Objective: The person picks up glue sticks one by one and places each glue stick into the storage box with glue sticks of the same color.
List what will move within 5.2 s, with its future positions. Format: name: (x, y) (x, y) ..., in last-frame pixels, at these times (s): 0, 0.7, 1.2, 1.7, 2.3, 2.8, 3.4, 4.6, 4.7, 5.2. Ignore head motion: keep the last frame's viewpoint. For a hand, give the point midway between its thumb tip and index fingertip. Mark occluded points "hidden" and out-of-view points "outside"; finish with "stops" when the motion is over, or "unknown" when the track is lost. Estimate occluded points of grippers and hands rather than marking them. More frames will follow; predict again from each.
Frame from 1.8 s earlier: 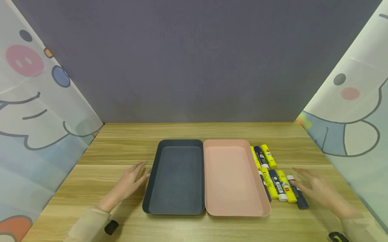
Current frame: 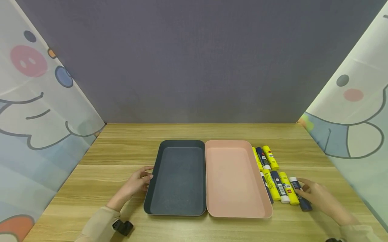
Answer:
navy glue stick: (301, 195) (303, 194) (300, 183) (284, 170) (263, 159) (246, 154) (224, 152) (196, 150) (194, 151) (185, 155)
right hand: (301, 189) (303, 188) (300, 177) (285, 165) (263, 153) (245, 147) (222, 146) (193, 146) (192, 147) (183, 152)

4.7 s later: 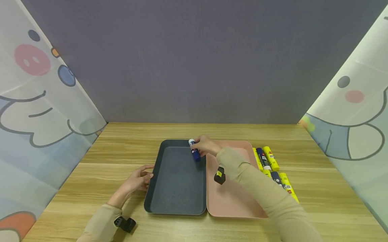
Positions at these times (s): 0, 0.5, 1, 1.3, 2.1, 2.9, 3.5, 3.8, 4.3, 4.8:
navy glue stick: (195, 151) (185, 154) (184, 157) (184, 159) (186, 159) (200, 159) stops
right hand: (192, 146) (183, 152) (182, 155) (182, 156) (182, 152) (194, 157) (214, 155) (228, 155) (249, 157) (266, 162)

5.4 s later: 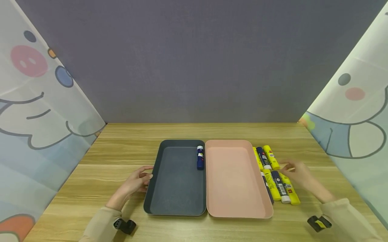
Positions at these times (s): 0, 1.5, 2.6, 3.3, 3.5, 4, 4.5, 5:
yellow glue stick: (290, 189) (290, 189) (292, 188) (288, 181) (286, 178) (275, 171) (264, 166) (253, 161)
right hand: (284, 170) (291, 181) (294, 180) (290, 172) (287, 170) (276, 164) (263, 159) (251, 153)

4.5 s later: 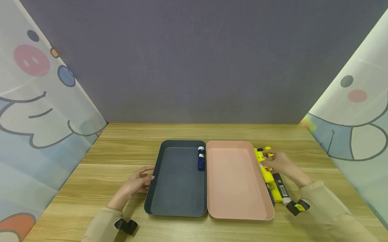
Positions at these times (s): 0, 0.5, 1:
yellow glue stick: (265, 167) (254, 162) (243, 158)
right hand: (264, 160) (252, 155) (241, 151)

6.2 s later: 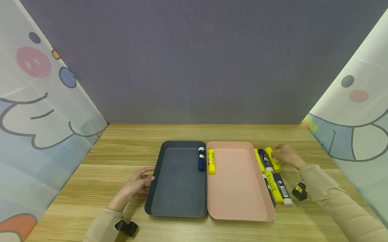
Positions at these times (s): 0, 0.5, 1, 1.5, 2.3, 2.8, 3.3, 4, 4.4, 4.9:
yellow glue stick: (273, 159) (273, 159) (273, 159) (273, 160) (274, 158) (273, 155) (268, 152) (256, 149) (249, 149) (239, 151)
right hand: (278, 155) (277, 156) (277, 157) (276, 157) (277, 156) (275, 152) (270, 148) (257, 144) (249, 145) (240, 146)

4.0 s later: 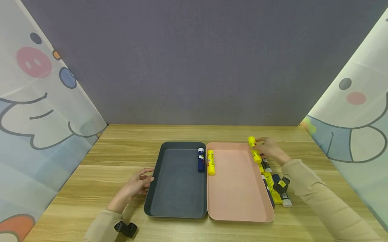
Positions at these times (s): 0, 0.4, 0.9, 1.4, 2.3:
yellow glue stick: (255, 150) (248, 150) (239, 152) (232, 153) (226, 159)
right hand: (256, 145) (249, 146) (239, 147) (232, 150) (226, 155)

